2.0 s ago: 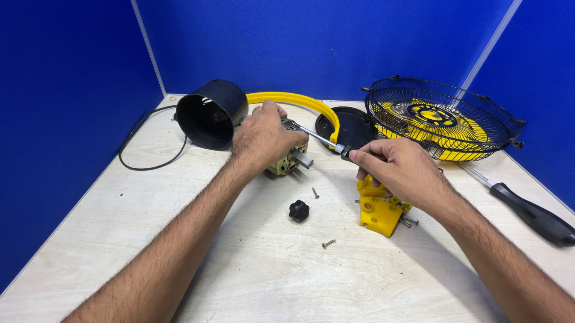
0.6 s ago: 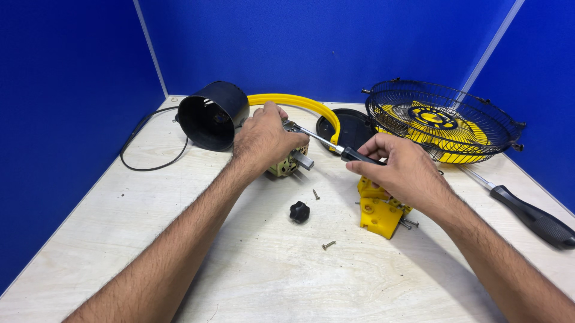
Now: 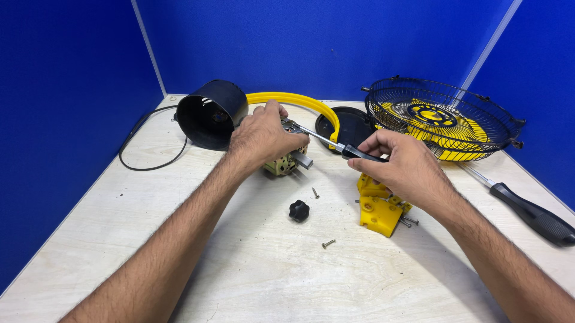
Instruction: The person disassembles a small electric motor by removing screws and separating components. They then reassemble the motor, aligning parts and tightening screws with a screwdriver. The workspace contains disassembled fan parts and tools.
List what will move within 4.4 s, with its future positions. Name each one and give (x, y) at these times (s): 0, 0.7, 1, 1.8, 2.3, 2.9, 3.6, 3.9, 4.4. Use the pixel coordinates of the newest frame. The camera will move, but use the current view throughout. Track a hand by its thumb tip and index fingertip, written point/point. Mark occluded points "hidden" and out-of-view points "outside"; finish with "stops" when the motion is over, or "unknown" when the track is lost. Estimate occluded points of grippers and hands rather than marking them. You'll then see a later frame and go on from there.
left hand: (302, 144)/(279, 118) (300, 149)/(280, 117) (300, 148)/(279, 116) (301, 149)/(280, 116) (301, 149)/(280, 116) (300, 148)/(279, 116) (292, 163)/(279, 117) (280, 172)/(281, 116) (282, 170)/(282, 115)
right hand: (351, 165)/(365, 160) (349, 167)/(366, 158) (349, 161)/(357, 167) (349, 161)/(354, 173) (347, 165)/(358, 161) (351, 170)/(363, 159) (360, 168)/(366, 155) (355, 164)/(361, 151) (347, 168)/(361, 158)

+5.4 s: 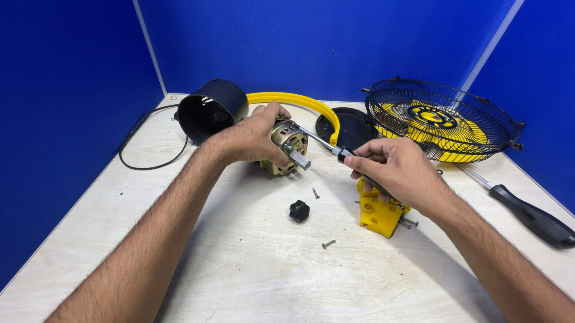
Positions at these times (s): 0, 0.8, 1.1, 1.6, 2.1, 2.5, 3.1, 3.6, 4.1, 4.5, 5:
black-handled screwdriver: (347, 157) (349, 157) (348, 156) (348, 157) (345, 159) (348, 159) (347, 163) (348, 164) (361, 159) (359, 162) (357, 170)
left hand: (283, 169)/(283, 118) (282, 168)/(282, 118) (283, 169)/(282, 118) (282, 169)/(281, 117) (284, 169)/(283, 118) (284, 171)/(284, 119) (286, 170)/(285, 119) (284, 171)/(284, 118) (255, 168)/(260, 112) (238, 134)/(262, 115) (285, 150)/(269, 113)
right hand: (345, 161)/(352, 169) (348, 169)/(361, 161) (347, 165)/(359, 165) (349, 165)/(359, 164) (348, 162)/(352, 175) (346, 171)/(361, 162) (348, 164)/(350, 177) (352, 158)/(353, 172) (359, 169)/(361, 166) (360, 176)/(366, 160) (360, 187)/(366, 169)

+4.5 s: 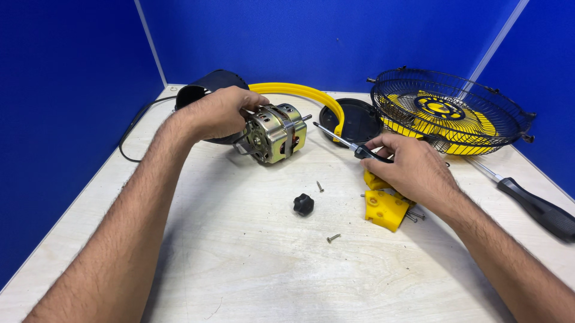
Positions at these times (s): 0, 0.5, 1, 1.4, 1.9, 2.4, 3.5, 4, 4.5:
metal electric fan motor: (275, 133) (279, 133) (287, 133) (281, 134) (279, 134) (288, 137) (352, 111) (346, 123) (339, 132)
black-handled screwdriver: (363, 153) (361, 161) (359, 163) (360, 163) (360, 168) stops
left hand: (239, 124)/(264, 105) (288, 140)/(272, 103) (284, 109)/(275, 125) (272, 108)/(269, 117) (293, 119)/(275, 110) (294, 161)/(293, 107) (349, 149)/(347, 74) (330, 143)/(319, 112) (325, 156)/(318, 112)
right hand: (364, 167)/(371, 151) (364, 178)/(371, 160) (363, 178)/(369, 161) (362, 174)/(370, 160) (409, 132)/(410, 131) (394, 129)/(392, 125) (380, 117)/(358, 116) (358, 140)/(351, 120) (353, 151)/(352, 117)

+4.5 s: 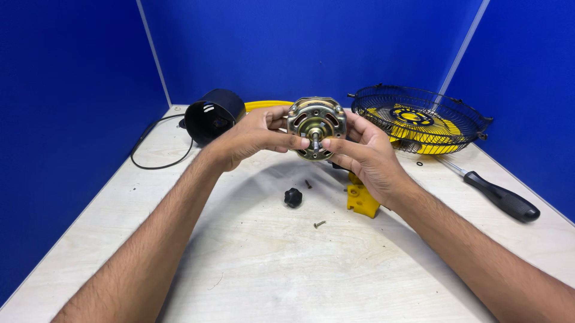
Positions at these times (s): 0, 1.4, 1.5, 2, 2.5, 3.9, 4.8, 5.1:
metal electric fan motor: (316, 128) (324, 141) (324, 141) (316, 140) (313, 143) stops
left hand: (305, 147)/(300, 115) (313, 159)/(306, 139) (315, 163)/(306, 142) (308, 159)/(298, 141) (307, 164)/(296, 150) (312, 170)/(296, 147) (313, 170)/(292, 143) (312, 167)/(291, 141)
right hand: (327, 141)/(327, 116) (323, 173)/(330, 139) (322, 174)/(329, 141) (317, 172)/(325, 143) (311, 175)/(321, 149) (307, 184)/(321, 152) (309, 184)/(320, 158) (307, 180)/(318, 153)

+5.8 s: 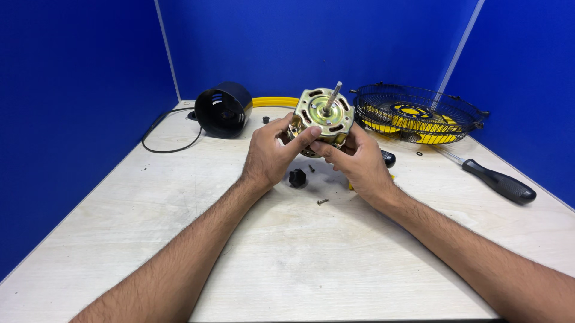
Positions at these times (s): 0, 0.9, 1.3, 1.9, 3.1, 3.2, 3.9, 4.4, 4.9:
left hand: (318, 132)/(306, 135) (312, 113)/(308, 133) (302, 106)/(307, 121) (300, 111)/(306, 123) (296, 111)/(300, 131) (296, 111)/(299, 132) (299, 115)/(305, 129) (304, 125)/(307, 117) (301, 117)/(304, 121)
right hand: (317, 146)/(324, 132) (325, 131)/(330, 122) (313, 144)/(322, 107) (314, 151)/(325, 105) (310, 153)/(319, 123) (310, 153)/(319, 125) (313, 152)/(321, 118) (312, 161)/(329, 100) (311, 161)/(323, 99)

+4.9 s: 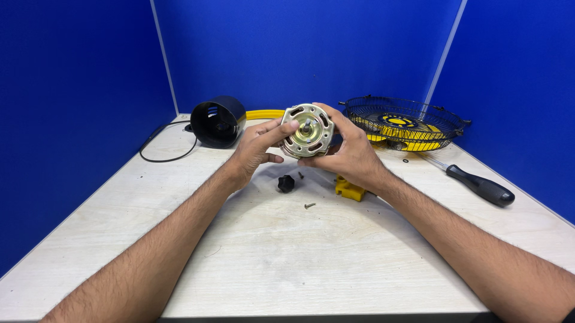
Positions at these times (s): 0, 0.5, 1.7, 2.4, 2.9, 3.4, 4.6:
metal electric fan motor: (306, 131) (323, 118) (303, 133) (296, 127) (305, 127) (304, 134) (297, 137)
left hand: (290, 124)/(295, 130) (294, 130)/(296, 138) (303, 133)/(296, 137) (278, 114)/(298, 132) (287, 111)/(299, 136) (287, 112)/(299, 140) (277, 111)/(294, 149)
right hand: (300, 166)/(311, 108) (339, 108)/(321, 129) (327, 121)/(324, 138) (323, 120)/(312, 134) (332, 115)/(320, 131) (328, 117)/(326, 135) (315, 135)/(314, 141)

